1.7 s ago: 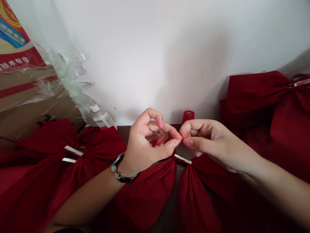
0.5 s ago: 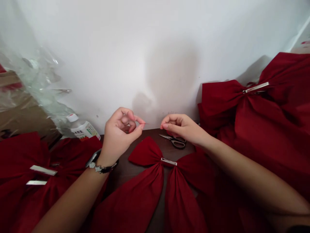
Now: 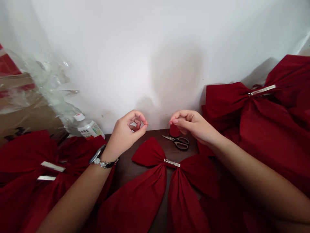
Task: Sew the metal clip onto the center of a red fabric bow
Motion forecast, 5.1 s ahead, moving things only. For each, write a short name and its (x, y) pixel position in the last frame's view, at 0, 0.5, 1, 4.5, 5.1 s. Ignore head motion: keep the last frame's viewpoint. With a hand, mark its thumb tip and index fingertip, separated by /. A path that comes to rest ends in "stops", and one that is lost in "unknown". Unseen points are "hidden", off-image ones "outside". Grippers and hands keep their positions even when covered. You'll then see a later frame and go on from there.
needle with red thread: (159, 124) (166, 133) (161, 133) (213, 112) (166, 94)
left hand: (148, 126)/(145, 123) (163, 137)/(163, 140) (150, 129)/(149, 135) (145, 125)/(141, 132) (16, 94)/(41, 107)
right hand: (171, 120)/(172, 125) (168, 127)/(168, 131) (170, 134)/(173, 137) unknown

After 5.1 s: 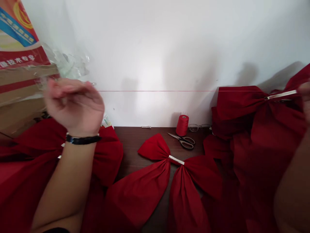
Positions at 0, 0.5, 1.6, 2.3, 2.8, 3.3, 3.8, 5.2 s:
needle with red thread: (179, 91) (135, 126) (176, 152) (173, 142) (177, 137) (177, 141) (172, 139) (177, 140)
left hand: (54, 79)/(71, 92) (10, 73)/(41, 107) (174, 150)/(177, 163) (169, 140)/(175, 129) (171, 138)/(176, 127) (174, 150)/(180, 155) (173, 149)/(175, 152) (172, 136)/(162, 128)

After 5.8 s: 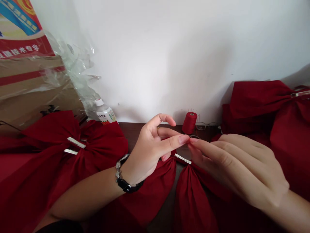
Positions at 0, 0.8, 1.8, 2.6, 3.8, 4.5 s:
needle with red thread: (189, 139) (190, 137) (191, 132) (189, 136) (184, 133) (185, 132)
left hand: (187, 136)/(174, 127) (187, 137)/(171, 123) (185, 135)/(172, 121) (189, 140)/(166, 124) (179, 137)/(175, 136) (182, 136)/(171, 132)
right hand: (197, 148)/(189, 146) (197, 145)/(190, 141) (193, 130)/(194, 133) (186, 141)/(193, 142) (184, 133)/(185, 135) (187, 139)/(187, 132)

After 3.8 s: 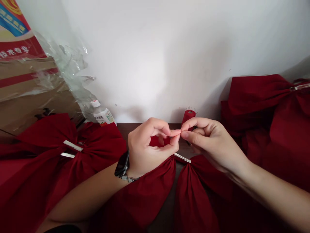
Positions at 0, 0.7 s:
right hand: (181, 133)/(182, 134) (184, 138)/(184, 132)

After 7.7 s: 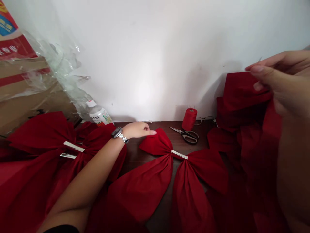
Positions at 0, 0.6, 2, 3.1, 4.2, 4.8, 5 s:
red fabric bow with metal clip: (176, 166) (174, 153) (177, 152) (178, 147) (177, 152) (178, 150) (178, 147)
needle with red thread: hidden (177, 128) (172, 131) (178, 124) (179, 123) (184, 121) (185, 121)
left hand: (155, 133)/(148, 134) (149, 107)/(145, 99) (174, 134)/(169, 138) (168, 127)/(169, 128) (164, 124)/(164, 127) (166, 118)/(162, 104) (160, 113)/(161, 107)

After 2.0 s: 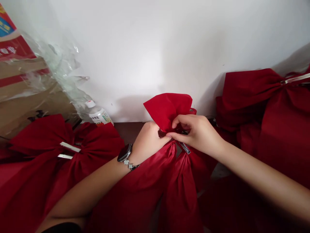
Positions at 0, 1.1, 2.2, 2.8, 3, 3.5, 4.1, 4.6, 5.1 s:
red fabric bow with metal clip: (176, 151) (177, 147) (177, 152) (177, 150) (177, 146) (173, 151) (179, 156) (174, 148) (164, 146)
needle with red thread: (171, 131) (176, 124) (178, 123) (183, 121) (184, 120) hidden hidden hidden hidden
left hand: (173, 134)/(169, 137) (167, 127)/(168, 128) (163, 124)/(163, 126) (165, 117)/(161, 104) (159, 113)/(160, 107) (156, 113)/(158, 104) (161, 114)/(164, 124) (151, 105)/(163, 109) (153, 106)/(163, 106)
right hand: (168, 135)/(174, 131) (172, 128)/(182, 129) (179, 127)/(178, 123) (185, 123)/(186, 126) (185, 121)/(186, 122) (180, 135)/(188, 134) (174, 137)/(176, 140) (177, 135)/(175, 134) (167, 144)/(181, 142)

